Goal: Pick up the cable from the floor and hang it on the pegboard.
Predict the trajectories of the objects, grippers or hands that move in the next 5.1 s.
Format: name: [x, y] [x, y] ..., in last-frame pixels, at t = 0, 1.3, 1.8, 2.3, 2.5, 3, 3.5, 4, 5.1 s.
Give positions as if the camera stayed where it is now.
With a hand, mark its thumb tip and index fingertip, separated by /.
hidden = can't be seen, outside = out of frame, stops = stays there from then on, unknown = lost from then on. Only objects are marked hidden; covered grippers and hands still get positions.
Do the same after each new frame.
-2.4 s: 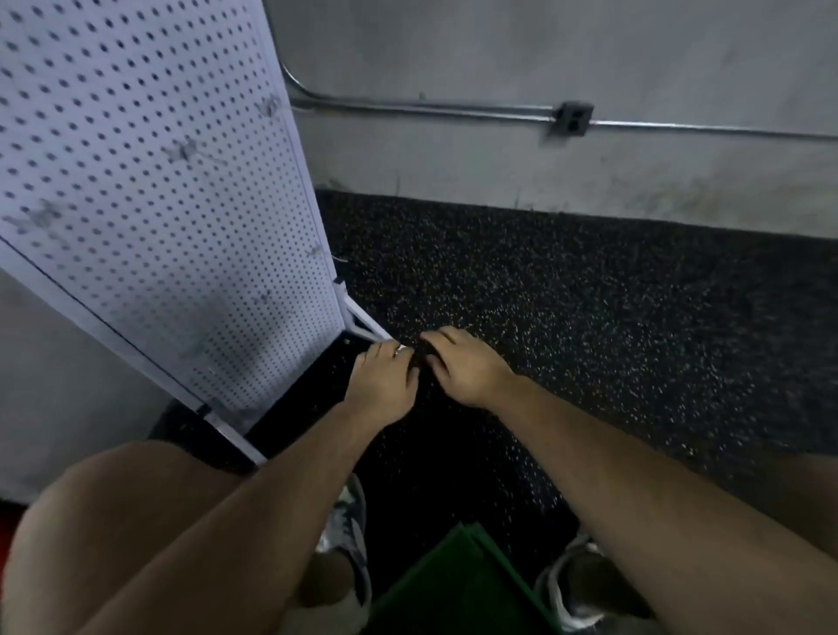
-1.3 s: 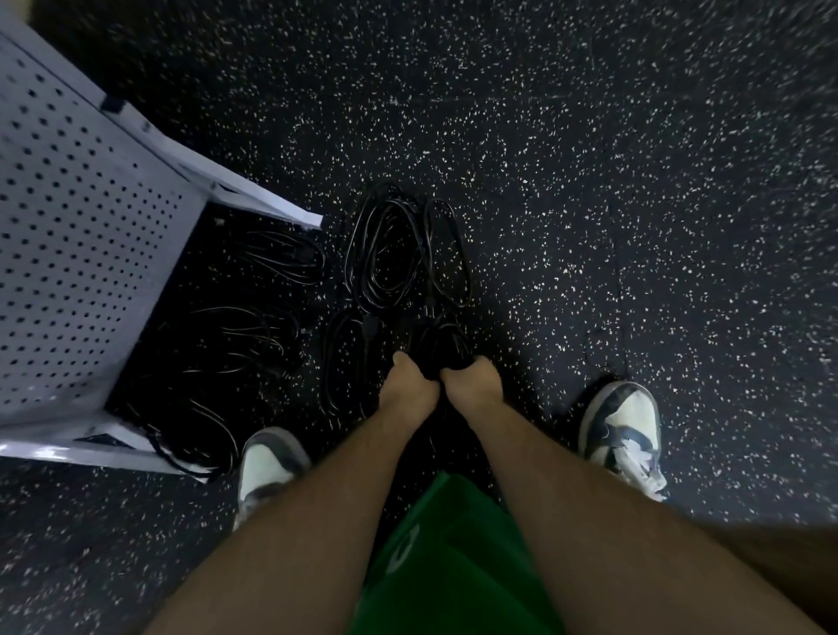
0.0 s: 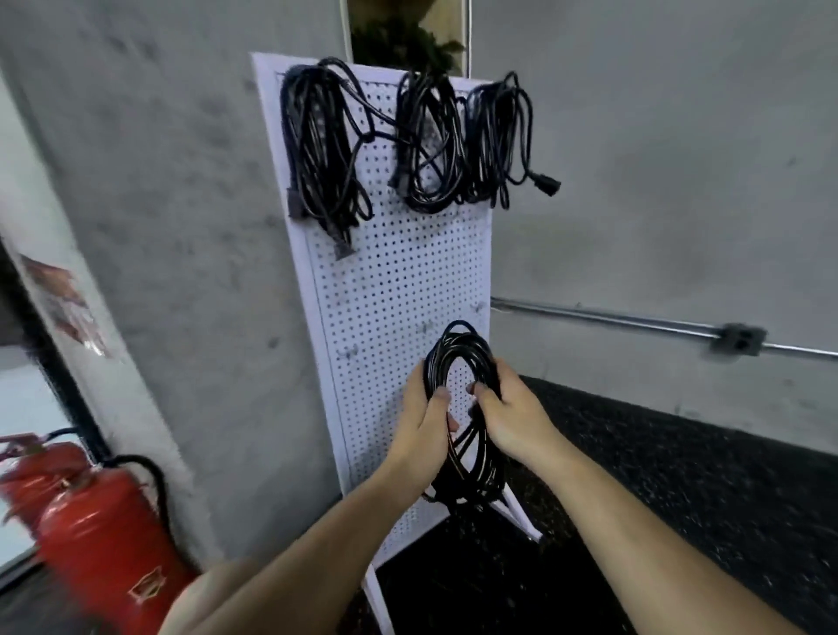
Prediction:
large coiled black power cable: [465, 412] [349, 401] stops
loosely coiled black power cable: [594, 574] [594, 574] [594, 574] [594, 574] [594, 574] [595, 574] [637, 582] [644, 471] [519, 407]
left hand: [440, 388]/[436, 357] [359, 442]/[327, 431] [494, 548]/[487, 523] [590, 614]/[578, 593] [584, 578]/[570, 551] [583, 581]/[571, 560] [627, 564]/[621, 555] [633, 451]/[643, 445] [514, 398]/[523, 395]
right hand: [478, 381]/[471, 357] [387, 419]/[404, 392] [505, 549]/[504, 526] outside/[625, 634] [608, 597]/[636, 586] [591, 593]/[616, 592] [637, 562]/[650, 561] [653, 460]/[656, 433] [526, 385]/[532, 372]

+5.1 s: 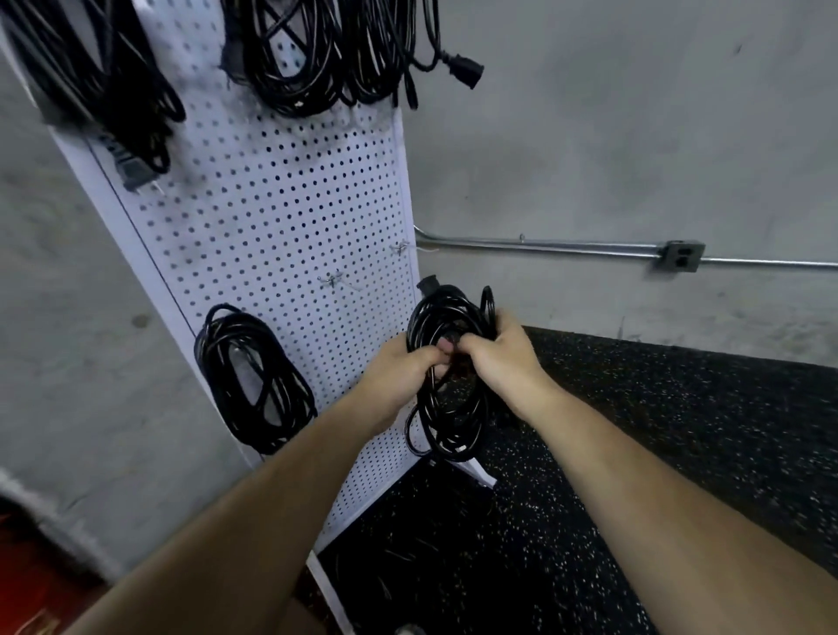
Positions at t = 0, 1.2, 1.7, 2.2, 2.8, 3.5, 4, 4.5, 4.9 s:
loosely coiled black power cable: [450, 371] [358, 318] [367, 330] [358, 323] [359, 317] [350, 330] stops
small coiled black power cable: hidden hidden hidden hidden hidden hidden hidden [501, 589] [516, 597]
left hand: [444, 360]/[454, 356] [328, 309]/[306, 267] [342, 329]/[309, 268] [349, 302]/[318, 263] [335, 296]/[332, 268] [388, 411]/[384, 374] [485, 603]/[481, 569] [497, 604]/[467, 576] [507, 611]/[497, 612]
right hand: [458, 341]/[465, 324] [351, 291]/[354, 277] [358, 305]/[374, 294] [339, 296]/[381, 254] [348, 332]/[377, 278] [404, 403]/[415, 356] [538, 578]/[540, 544] [514, 603]/[534, 610] [511, 603]/[528, 616]

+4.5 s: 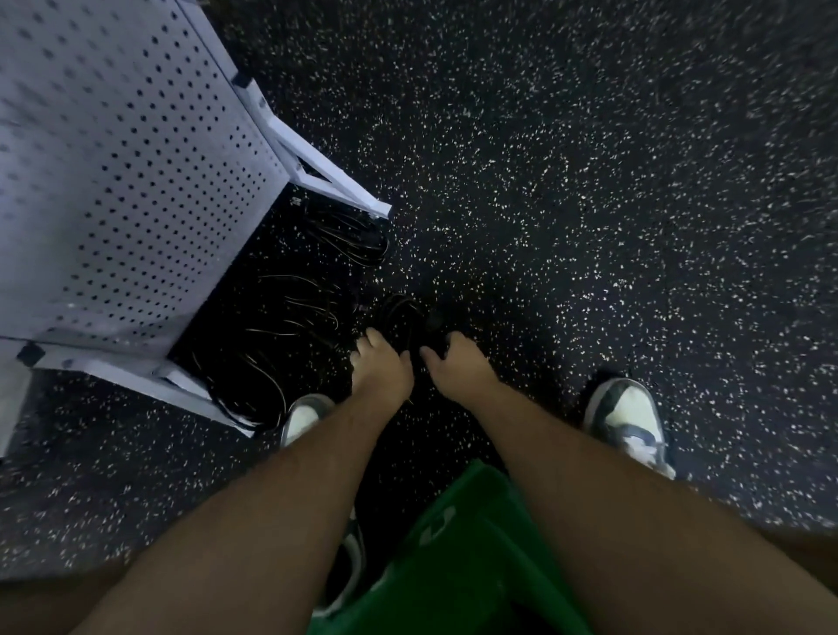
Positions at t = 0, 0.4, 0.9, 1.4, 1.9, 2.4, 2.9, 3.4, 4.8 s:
small coiled black power cable: [409, 334] [427, 336] [435, 244] outside outside outside outside stops
small coiled black cable: [347, 233] [347, 233] hidden hidden hidden hidden hidden hidden [375, 247]
left hand: [404, 351]/[368, 329] [417, 352]/[407, 353] [423, 238]/[429, 250] unknown
right hand: [424, 347]/[447, 343] [421, 345]/[441, 347] [455, 238]/[446, 237] unknown

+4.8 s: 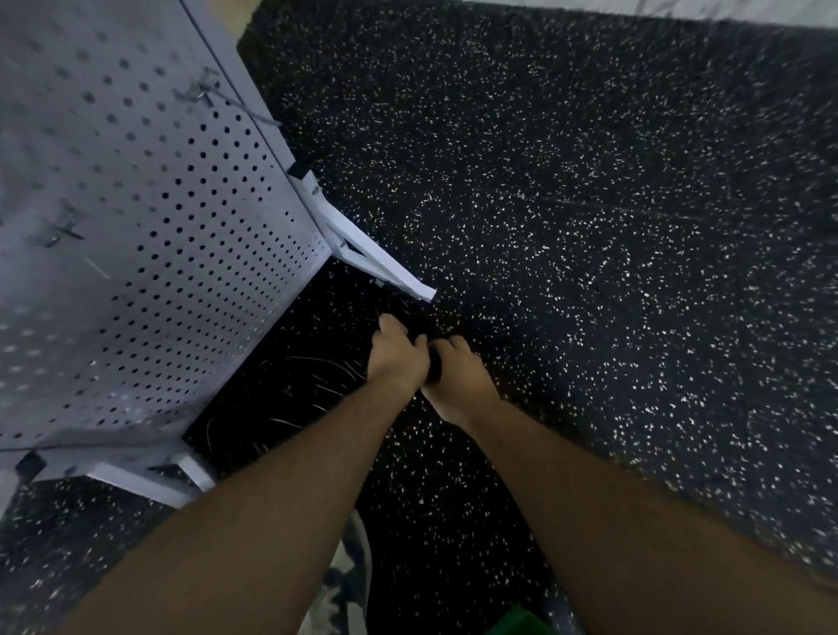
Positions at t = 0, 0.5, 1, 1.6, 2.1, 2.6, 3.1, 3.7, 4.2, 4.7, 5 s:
small coiled black cable: [419, 338] [485, 402] [481, 397] [587, 243] hidden outside hidden outside [105, 498] [20, 462] [25, 451]
left hand: [421, 335]/[402, 331] [491, 406]/[482, 422] [508, 381]/[496, 385] unknown
right hand: [420, 376]/[425, 350] [516, 426]/[507, 413] [523, 436]/[491, 405] unknown

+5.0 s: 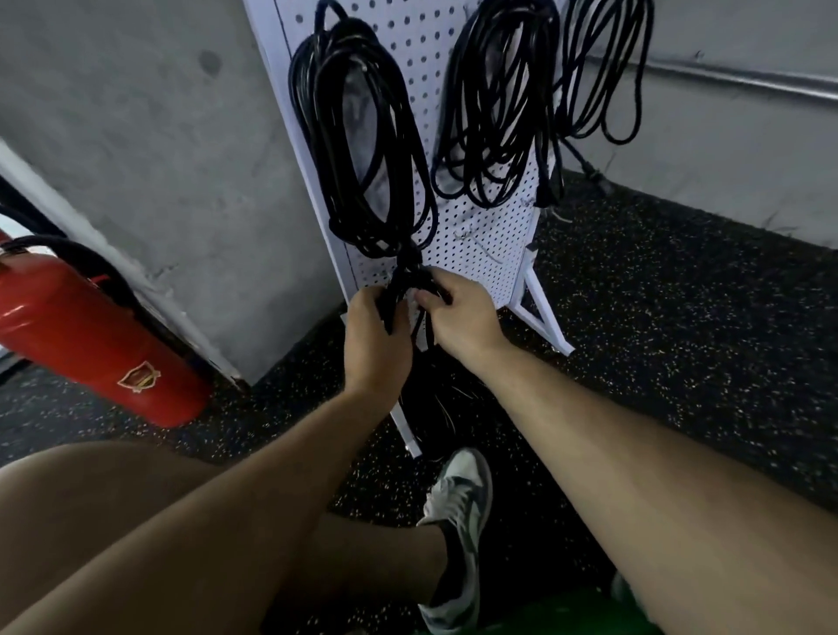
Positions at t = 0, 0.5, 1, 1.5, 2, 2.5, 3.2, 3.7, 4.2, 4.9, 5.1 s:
small coiled black cable: [415, 314] [403, 312] [405, 316] [399, 314] [391, 306] [396, 305] [408, 311] stops
thick coil of black cable: [432, 412] [432, 412] [432, 412] [432, 412] [432, 412] [432, 412] [432, 412] [432, 412] [429, 397] [470, 419] [485, 431]
left hand: [400, 296]/[394, 294] [383, 299]/[380, 292] [387, 307]/[378, 291] [383, 302]/[382, 293] [372, 311]/[365, 305] [384, 316]/[373, 316] [454, 384]/[448, 366] [440, 414]/[424, 408] [423, 414]/[422, 401] [463, 407]/[459, 406] [476, 418]/[476, 423]
right hand: [421, 291]/[411, 271] [412, 295]/[398, 279] [416, 312]/[415, 283] [414, 298]/[394, 289] [407, 290]/[392, 287] [427, 304]/[404, 283] [463, 395]/[451, 377] [449, 414]/[453, 420] [442, 410]/[449, 413] [471, 417]/[476, 420] [482, 434]/[486, 434]

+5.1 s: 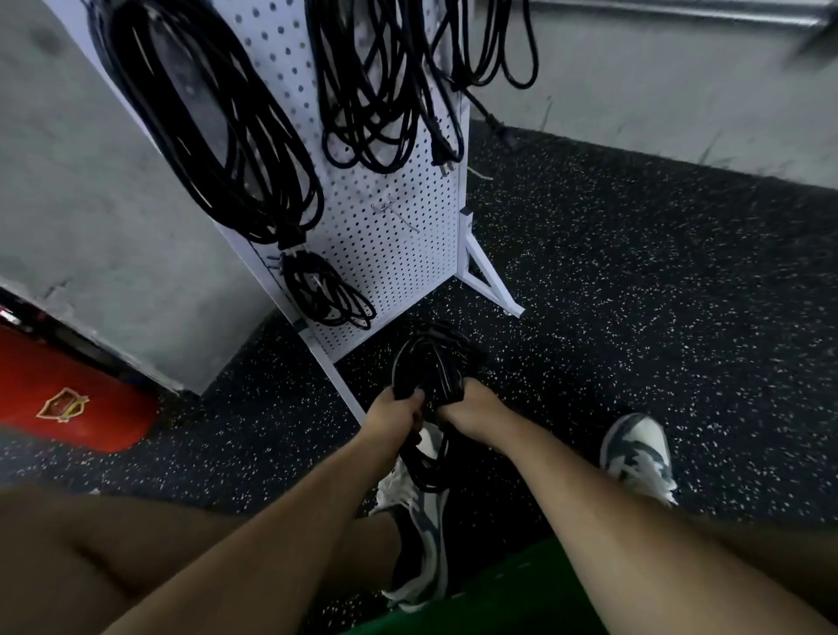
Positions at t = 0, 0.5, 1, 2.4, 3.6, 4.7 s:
thick coil of black cable: [428, 406] [496, 499] [481, 392] outside [607, 14] [693, 32]
left hand: [419, 394]/[420, 399] [488, 488]/[499, 490] [469, 367]/[463, 374] outside outside outside
right hand: [425, 410]/[431, 408] [503, 460]/[507, 462] [489, 381]/[496, 358] outside [669, 236]/[643, 255] [804, 62]/[796, 46]

